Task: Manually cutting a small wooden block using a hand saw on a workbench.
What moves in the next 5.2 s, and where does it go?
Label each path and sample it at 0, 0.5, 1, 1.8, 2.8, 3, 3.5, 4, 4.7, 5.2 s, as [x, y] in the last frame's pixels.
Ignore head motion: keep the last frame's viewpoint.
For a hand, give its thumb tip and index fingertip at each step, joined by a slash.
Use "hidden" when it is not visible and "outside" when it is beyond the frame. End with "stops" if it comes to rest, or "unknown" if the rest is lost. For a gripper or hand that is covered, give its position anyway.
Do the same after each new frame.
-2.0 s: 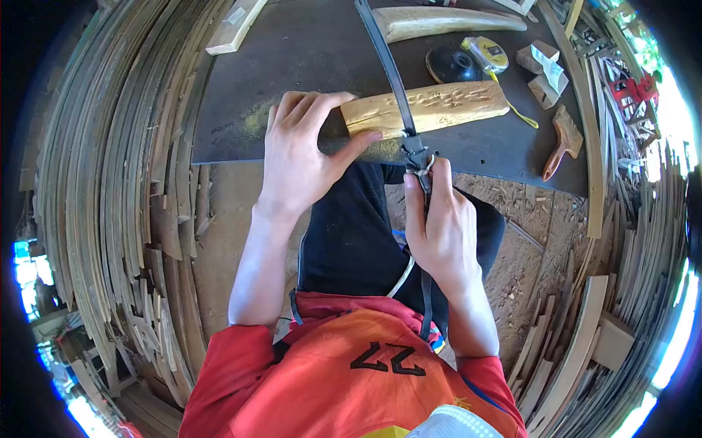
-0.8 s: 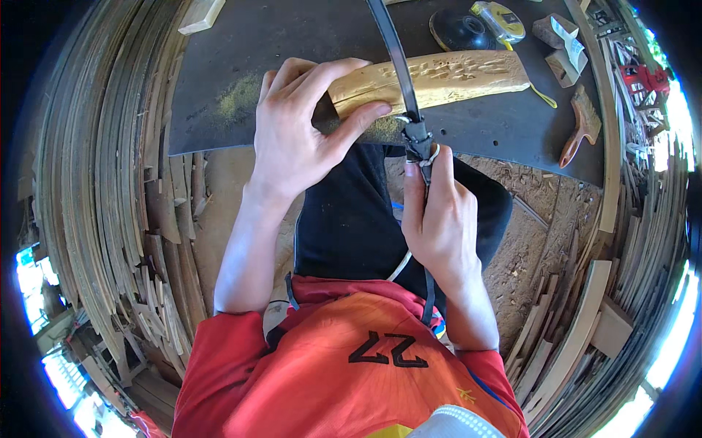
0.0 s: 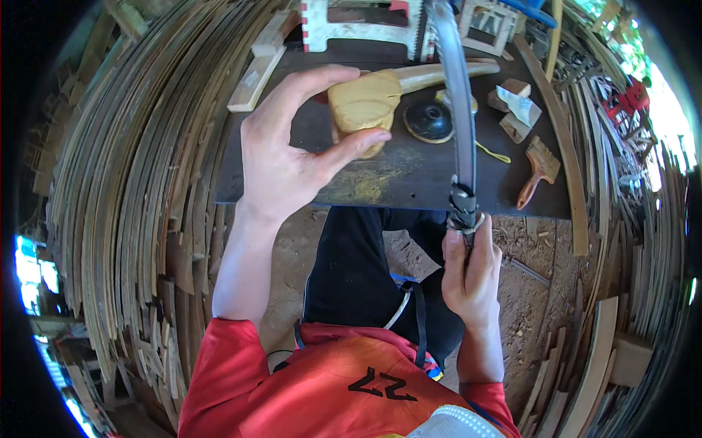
yellowish wooden block: [364, 107] [365, 104] [355, 88] [342, 60] [356, 87] [341, 65] [340, 52] [340, 62] [353, 83] [343, 86]
hand saw with black handle: [465, 159] [399, 117] [385, 97] [377, 66] [377, 106] [380, 73] [372, 61] [382, 61] [377, 85] [358, 118]
left hand: [371, 136]/[345, 66] [372, 121]/[361, 62] [359, 94]/[348, 46] [354, 61]/[340, 37] [353, 59]/[337, 38] [351, 60]/[336, 40] [352, 62]/[338, 40] [358, 57]/[341, 38] [345, 46]/[331, 30] [324, 41]/[314, 30]
right hand: [447, 232]/[455, 214] [394, 189]/[414, 175] [378, 159]/[398, 148] [366, 128]/[385, 122] [373, 163]/[387, 142] [371, 141]/[387, 121] [368, 133]/[384, 118] [367, 135]/[385, 125] [376, 144]/[391, 129] [355, 175]/[372, 157]

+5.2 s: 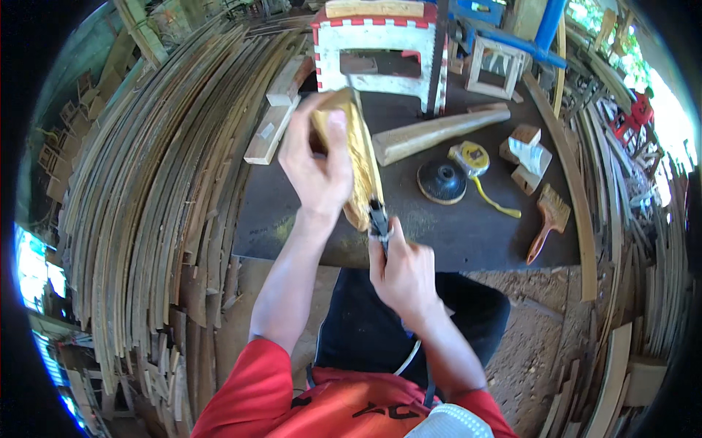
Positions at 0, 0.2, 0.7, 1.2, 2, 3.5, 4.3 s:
yellowish wooden block: [358, 159] [350, 155] [377, 166] [380, 169] [379, 141] [357, 162] [372, 191]
hand saw with black handle: [373, 184] [371, 177] [397, 150] [402, 149] [415, 157] [401, 241] [444, 205]
left hand: [338, 112]/[328, 97] [328, 109]/[318, 95] [363, 137]/[350, 111] [378, 142]/[361, 121] [390, 137]/[370, 114] [337, 96]/[329, 86] [364, 185]/[343, 146]
right hand: [370, 242]/[386, 223] [373, 232]/[386, 221] [386, 219]/[403, 201] [392, 221]/[410, 204] [396, 220]/[413, 200] [404, 294]/[412, 289] [416, 278]/[424, 270]

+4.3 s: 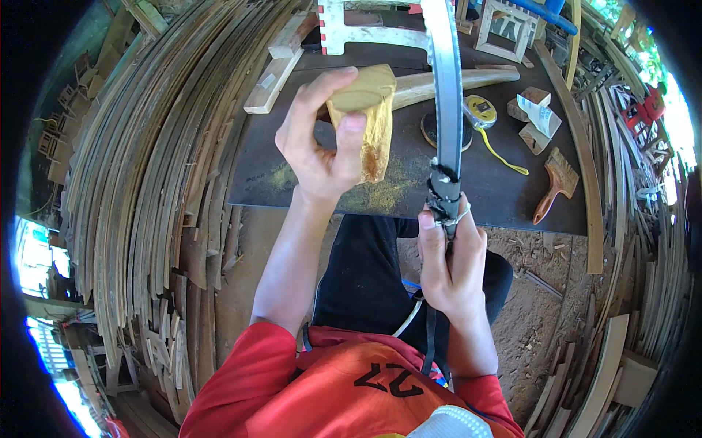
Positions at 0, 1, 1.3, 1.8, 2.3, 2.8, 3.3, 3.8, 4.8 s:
yellowish wooden block: [371, 118] [426, 178] [397, 165] [419, 178] [398, 168] [398, 165] [408, 153] [401, 139] [407, 127]
hand saw with black handle: [449, 142] [468, 184] [429, 178] [441, 211] [441, 193] [438, 191] [446, 185] [453, 183] [447, 152]
left hand: [362, 111]/[342, 73] [373, 200]/[434, 142] [355, 164]/[405, 141] [361, 149]/[416, 144] [340, 131]/[411, 144] [343, 130]/[409, 143] [335, 83]/[418, 122] [339, 87]/[416, 115] [341, 56]/[412, 102]
right hand: [417, 219]/[427, 213] [425, 270]/[436, 248] [428, 261]/[439, 245] [427, 264]/[443, 251] [425, 272]/[441, 249] [421, 271]/[439, 251] [429, 260]/[439, 248] [427, 262]/[436, 249] [416, 227]/[430, 208]

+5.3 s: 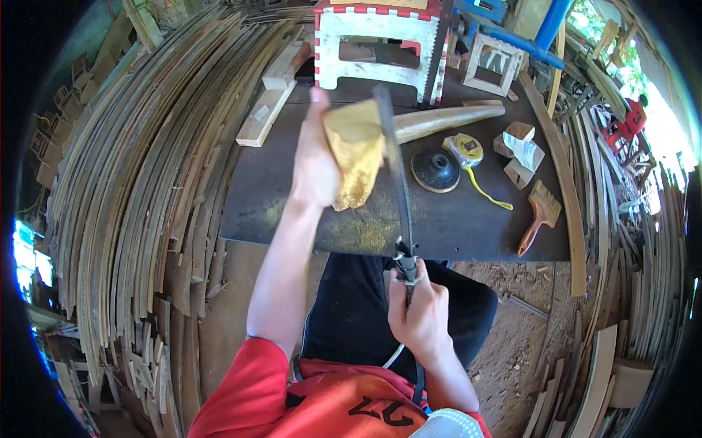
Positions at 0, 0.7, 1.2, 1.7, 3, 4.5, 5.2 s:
yellowish wooden block: [355, 148] [359, 149] [396, 163] [407, 178] [401, 223] [367, 159] [373, 150]
hand saw with black handle: [404, 219] [401, 230] [421, 259] [417, 267] [444, 215] [537, 170] [457, 165]
left hand: [307, 87]/[381, 114] [298, 91]/[374, 113] [345, 92]/[411, 131] [373, 94]/[427, 159] [367, 154]/[415, 195] [328, 101]/[396, 139] [327, 98]/[392, 122]
right hand: [391, 272]/[402, 257] [393, 279]/[402, 274] [396, 307]/[402, 304] [401, 308]/[407, 311] [408, 301]/[416, 292] [531, 187]/[501, 211] [451, 210]/[450, 202]

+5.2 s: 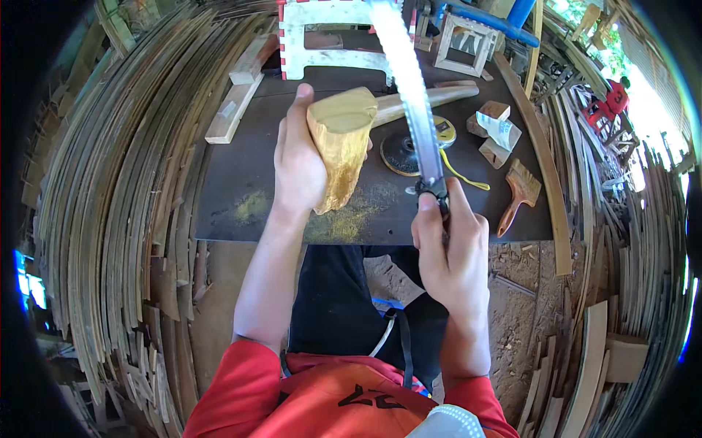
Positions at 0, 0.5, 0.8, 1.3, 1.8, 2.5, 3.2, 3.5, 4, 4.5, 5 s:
yellowish wooden block: [342, 142] [347, 142] [345, 146] [337, 140] [328, 142] [341, 150] [348, 155] [359, 153] [336, 149] [340, 147] [389, 158]
hand saw with black handle: [428, 153] [404, 155] [390, 158] [387, 179] [384, 203] [390, 216] [398, 204] [404, 191] [384, 198] [388, 192] [424, 165]
left hand: [294, 92]/[362, 113] [316, 107]/[328, 99] [267, 99]/[359, 107] [266, 89]/[362, 107] [252, 86]/[350, 103] [289, 76]/[373, 123] [278, 92]/[378, 116] [286, 94]/[382, 117] [269, 83]/[367, 106] [273, 89]/[364, 116] [339, 106]/[388, 118]
right hand: [423, 200]/[423, 191] [396, 199]/[410, 202] [371, 206]/[386, 201] [378, 226]/[390, 225] [375, 246]/[386, 242] [357, 271]/[386, 256] [384, 252]/[393, 241] [385, 238]/[395, 230] [376, 234]/[386, 231] [382, 235]/[390, 229] [402, 218]/[414, 218]

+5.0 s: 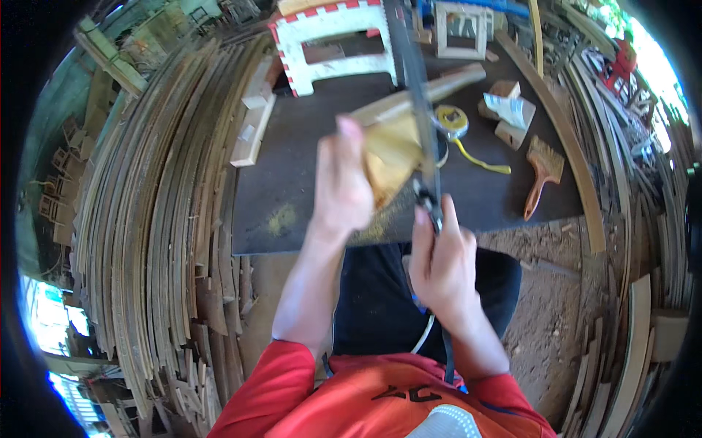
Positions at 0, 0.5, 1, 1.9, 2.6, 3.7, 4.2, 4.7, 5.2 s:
yellowish wooden block: [389, 159] [364, 152] [345, 167] [298, 238] [362, 193] [359, 142] [410, 129] [398, 137] [397, 140]
hand saw with black handle: [428, 159] [407, 162] [500, 237] [491, 248] [464, 271] [478, 230] [484, 164] [432, 116] [423, 123]
left hand: [327, 120]/[385, 119] [304, 106]/[366, 112] [261, 124]/[356, 122] [308, 289]/[268, 252] [381, 250]/[347, 216] [330, 122]/[327, 88] [358, 59]/[411, 70] [343, 72]/[395, 76] [346, 66]/[398, 69]
right hand: [414, 215]/[427, 214] [405, 224]/[416, 223] [482, 278]/[484, 279] [484, 284]/[481, 293] [453, 308]/[464, 310] [475, 274]/[476, 276] [473, 214]/[476, 215] [428, 157]/[433, 160] [418, 170]/[428, 176]

